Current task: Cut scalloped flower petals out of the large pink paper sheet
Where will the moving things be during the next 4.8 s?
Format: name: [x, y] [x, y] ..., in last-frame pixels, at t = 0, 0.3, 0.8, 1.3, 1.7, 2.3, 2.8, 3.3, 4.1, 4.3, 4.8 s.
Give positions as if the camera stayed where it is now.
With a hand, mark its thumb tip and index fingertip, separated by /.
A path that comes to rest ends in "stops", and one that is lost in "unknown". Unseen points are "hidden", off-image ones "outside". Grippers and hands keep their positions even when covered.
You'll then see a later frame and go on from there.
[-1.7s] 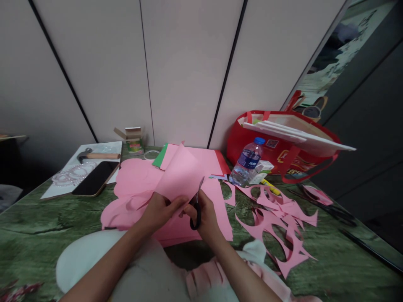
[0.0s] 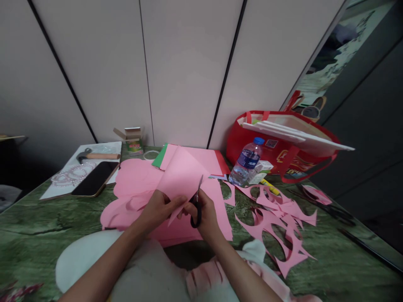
left hand: [187, 197]/[182, 216] [187, 196]/[181, 215] [187, 196]/[182, 215] [185, 196]/[181, 214] [184, 196]/[178, 214] [185, 196]/[177, 212] [185, 197]/[178, 210] [185, 198]/[176, 212] [186, 197]/[177, 213] [185, 196]/[176, 211] [182, 196]/[173, 207]

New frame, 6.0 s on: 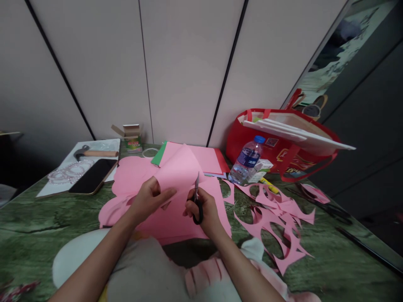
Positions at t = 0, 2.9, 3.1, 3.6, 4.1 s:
large pink paper sheet: [174, 172] [167, 177] [167, 177] [166, 176] hidden
left hand: [177, 189]/[168, 192] [182, 191]/[176, 200] [181, 194]/[176, 206] [176, 195]/[175, 205] unknown

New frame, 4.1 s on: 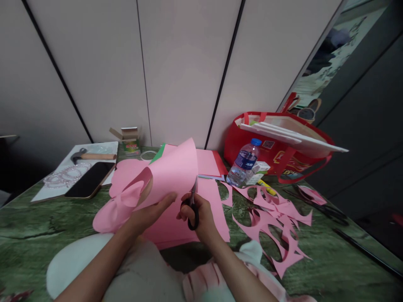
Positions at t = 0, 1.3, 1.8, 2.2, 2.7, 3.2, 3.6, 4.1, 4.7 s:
right hand: [181, 208]/[184, 201] [177, 210]/[181, 204] [176, 207]/[186, 194] [178, 206]/[187, 195] [178, 206]/[186, 195] [180, 207]/[187, 196] [180, 207]/[188, 195] [178, 209]/[186, 196] [173, 213]/[185, 194]

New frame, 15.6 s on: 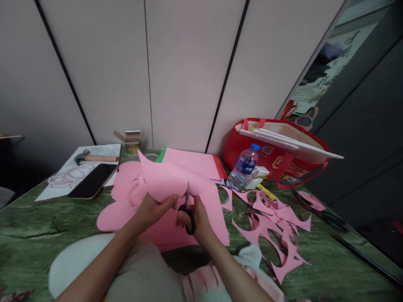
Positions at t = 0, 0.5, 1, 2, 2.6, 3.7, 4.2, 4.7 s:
left hand: [177, 196]/[174, 205] [177, 193]/[179, 198] [176, 193]/[174, 199] [179, 196]/[178, 203] [179, 196]/[176, 204] [176, 195]/[175, 201] stops
right hand: [176, 212]/[184, 194] [175, 214]/[182, 196] [174, 216]/[175, 209] stops

